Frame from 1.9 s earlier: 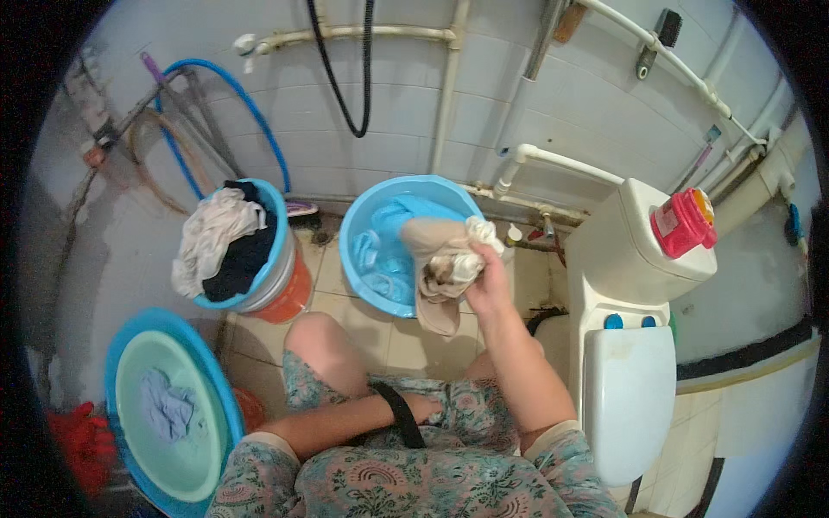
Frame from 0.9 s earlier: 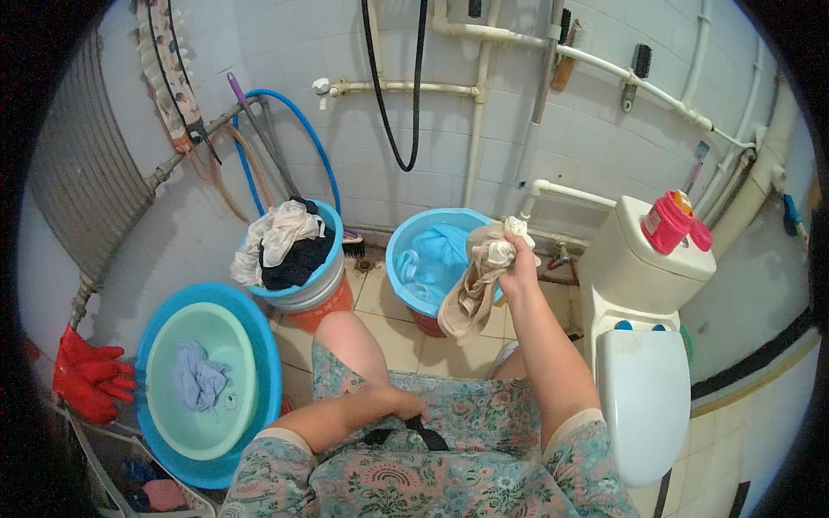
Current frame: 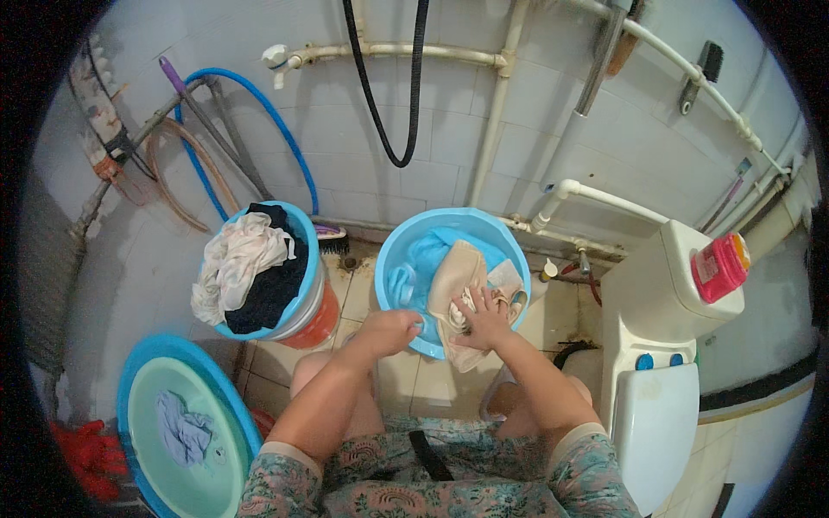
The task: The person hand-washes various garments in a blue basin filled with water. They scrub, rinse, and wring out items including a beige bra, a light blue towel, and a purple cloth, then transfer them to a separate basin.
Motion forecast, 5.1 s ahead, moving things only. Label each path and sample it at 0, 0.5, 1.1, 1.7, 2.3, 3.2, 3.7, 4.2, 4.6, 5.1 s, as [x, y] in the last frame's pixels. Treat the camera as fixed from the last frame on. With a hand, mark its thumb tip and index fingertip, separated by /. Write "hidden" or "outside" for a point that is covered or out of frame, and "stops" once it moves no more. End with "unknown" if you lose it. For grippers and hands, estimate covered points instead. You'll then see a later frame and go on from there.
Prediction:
beige bra: [461, 282] [470, 285] [463, 290] [488, 305] stops
small white cloth: [466, 307] [478, 297] [488, 281] stops
light blue towel: [427, 265] [427, 265] [427, 265] [427, 265] [427, 265] [454, 248] [442, 276] [469, 265] [454, 266] [477, 269]
left hand: [417, 330]/[418, 320] [421, 323]/[422, 311] [415, 325]/[417, 312] [428, 322]/[426, 312] [417, 313]/[414, 304] [413, 308]/[409, 299] [431, 332]/[434, 317] [468, 300]/[466, 269] [439, 238]/[443, 220] [466, 277]/[469, 275]
right hand: [457, 340]/[457, 296] [457, 310]/[450, 289] [489, 290]/[498, 268] [447, 313]/[445, 286] [431, 301]/[427, 273] [505, 215]/[493, 222] [490, 280]/[489, 284] [524, 266]/[510, 267] [518, 260]/[503, 259] [528, 251]/[510, 252]

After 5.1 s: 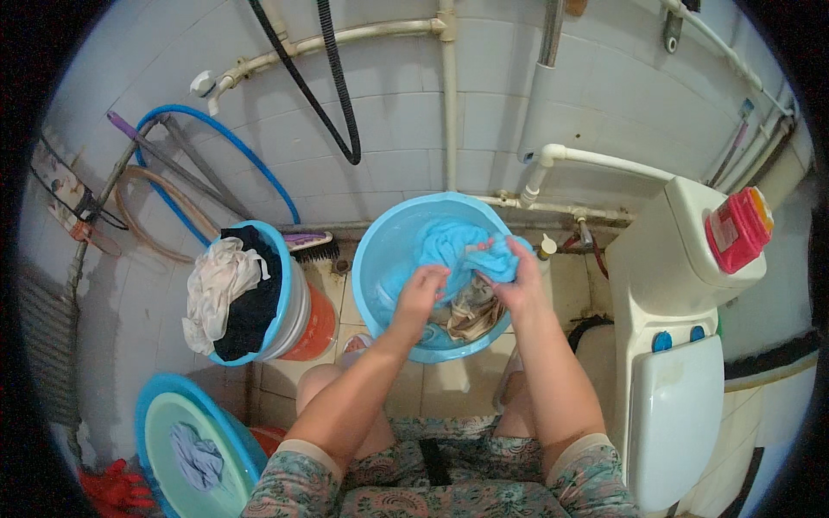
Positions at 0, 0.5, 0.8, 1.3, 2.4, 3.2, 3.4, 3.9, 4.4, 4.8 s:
light blue towel: [460, 259] [429, 264] [426, 252] [424, 272] [439, 290] [438, 276] [421, 272] [433, 278] [430, 279] [402, 270]
left hand: [444, 272]/[451, 268] [437, 274]/[456, 268] [413, 258]/[435, 252] [413, 239]/[420, 243] [427, 296]/[423, 283] [358, 227]/[371, 224] [324, 218]/[336, 215] [416, 299]/[416, 281] [416, 250]/[426, 241] [341, 228]/[355, 217]
right hand: [513, 233]/[493, 236] [455, 252]/[464, 231] [409, 284]/[426, 252] [465, 265]/[466, 254] [502, 242]/[498, 238] [553, 224]/[547, 217] [524, 236]/[520, 230] [492, 310]/[483, 302] [471, 262]/[473, 240] [454, 276]/[463, 258]

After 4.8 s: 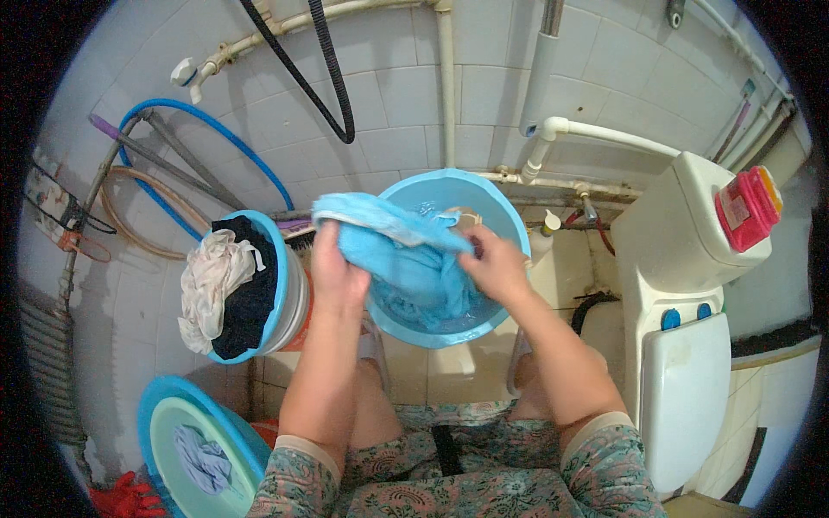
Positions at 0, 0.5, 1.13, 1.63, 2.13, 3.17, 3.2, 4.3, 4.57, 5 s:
light blue towel: [404, 253] [455, 251] [418, 240] [439, 262] [418, 240] [462, 257] [462, 257] [445, 257] [429, 262] [425, 254]
left hand: [337, 211]/[351, 199] [431, 255]/[427, 230] [396, 232]/[418, 223] [409, 241]/[431, 235] [411, 235]/[438, 241] [426, 295]/[422, 267] [422, 296]/[417, 268] [437, 238]/[444, 244] [429, 280]/[421, 252] [434, 316]/[442, 287]
right hand: [458, 256]/[467, 236] [488, 213]/[467, 213] [415, 288]/[408, 239] [476, 215]/[460, 219] [419, 268]/[428, 259] [501, 221]/[504, 210] [506, 219]/[510, 207] [470, 237]/[474, 217] [471, 282]/[462, 262] [467, 308]/[456, 294]

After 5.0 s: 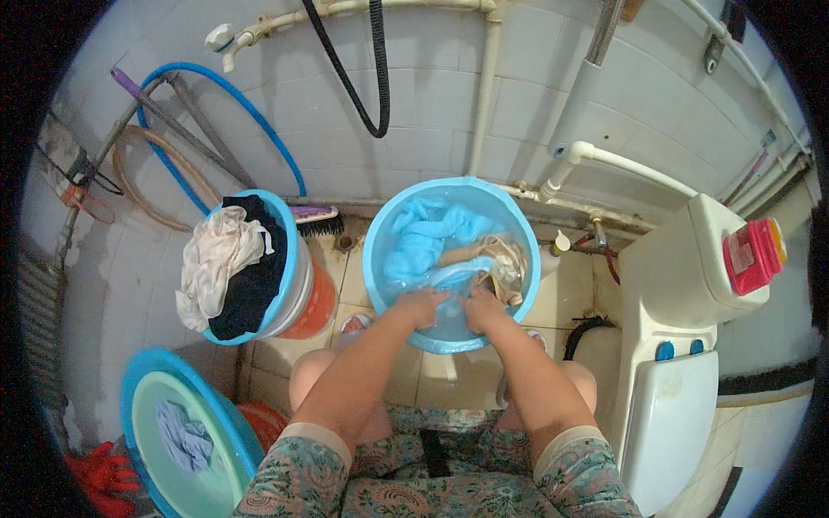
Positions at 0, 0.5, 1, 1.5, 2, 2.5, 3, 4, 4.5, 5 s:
beige bra: [497, 264] [487, 251] [489, 269] [461, 257] [451, 261] [423, 239] [397, 233] [413, 259] stops
small white cloth: hidden hidden hidden [472, 239] [455, 240] [459, 237] [514, 248] [459, 245] [469, 261] [377, 206]
light blue towel: [438, 259] [446, 265] [443, 267] [443, 281] stops
left hand: [437, 321]/[449, 293] [430, 301]/[417, 285] [423, 288]/[415, 272] [446, 235]/[473, 239] [435, 233]/[457, 232] [380, 205]/[403, 197] [337, 187]/[353, 178] [432, 222]/[459, 229] [454, 234]/[468, 237] [333, 191]/[357, 186]
right hand: [471, 317]/[461, 301] [502, 276]/[500, 265] [488, 277]/[499, 280] [481, 241]/[474, 239] [466, 246]/[471, 227] [478, 251]/[481, 244] [518, 242]/[526, 226] [476, 245]/[472, 229] [472, 244]/[465, 228] [454, 257]/[457, 239]

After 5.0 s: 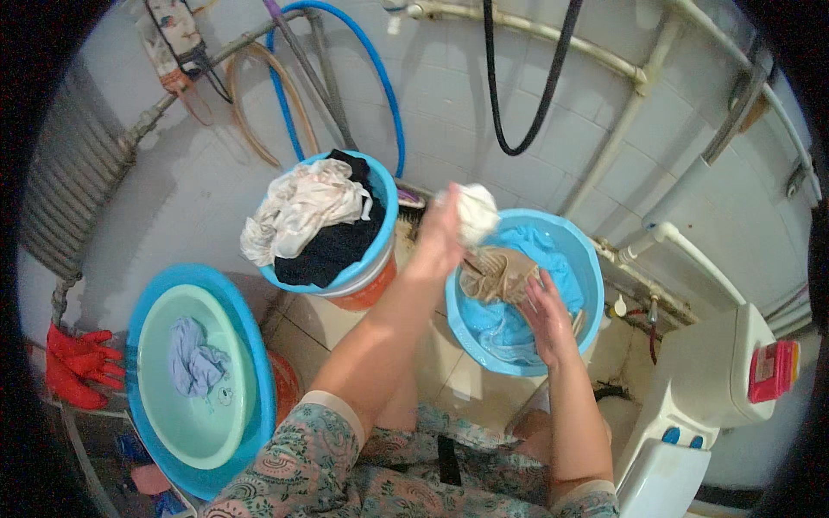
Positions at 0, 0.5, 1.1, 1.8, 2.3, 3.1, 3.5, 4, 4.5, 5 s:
small white cloth: [474, 214] [292, 192] [374, 176] stops
light purple cloth: [196, 359] [196, 359] [198, 345] [162, 284] [213, 371] [221, 361] [169, 325] [370, 230] [338, 167] [315, 195]
left hand: [451, 186]/[473, 190] [291, 214]/[284, 196] [206, 369]/[192, 348] [118, 290]/[121, 290] [223, 404]/[199, 365] [234, 369]/[198, 356] [132, 345]/[145, 338] [304, 217]/[318, 210] [300, 169]/[290, 140] [278, 187]/[269, 173]
right hand: [540, 286]/[540, 271] [528, 289]/[528, 276] [530, 306]/[525, 295] [550, 303]/[545, 294] [540, 298]/[535, 288] [544, 300]/[538, 291] [556, 302]/[552, 292] [580, 301]/[576, 291] [580, 299]/[575, 289] [567, 301]/[561, 292]

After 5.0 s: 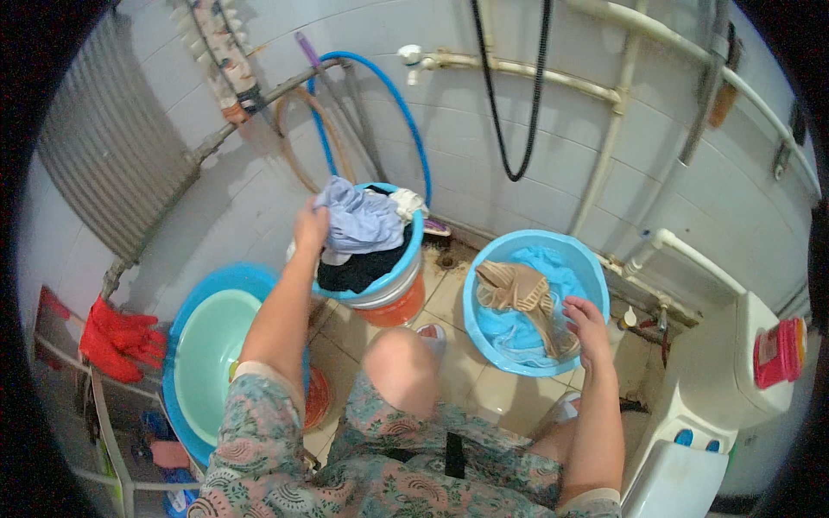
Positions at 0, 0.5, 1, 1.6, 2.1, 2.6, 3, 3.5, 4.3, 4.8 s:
light purple cloth: [359, 218] [519, 277] [541, 318] [523, 338] [523, 329] [542, 315] [570, 275] [532, 320] [560, 307] [589, 267]
left hand: [328, 210]/[320, 198] [492, 214]/[501, 204] [535, 330]/[547, 304] [525, 338]/[525, 326] [529, 267]/[530, 281] [510, 280]/[510, 289] [513, 266]/[517, 267] [519, 264]/[522, 260] [509, 258]/[512, 257] [502, 253]/[506, 253]
right hand: [573, 306]/[568, 299] [596, 299]/[597, 291] [545, 328]/[566, 295] [539, 341]/[542, 337] [555, 336]/[557, 332] [590, 290]/[590, 294] [642, 164]/[639, 161] [520, 339]/[534, 306] [591, 280]/[594, 279] [639, 196]/[639, 192]

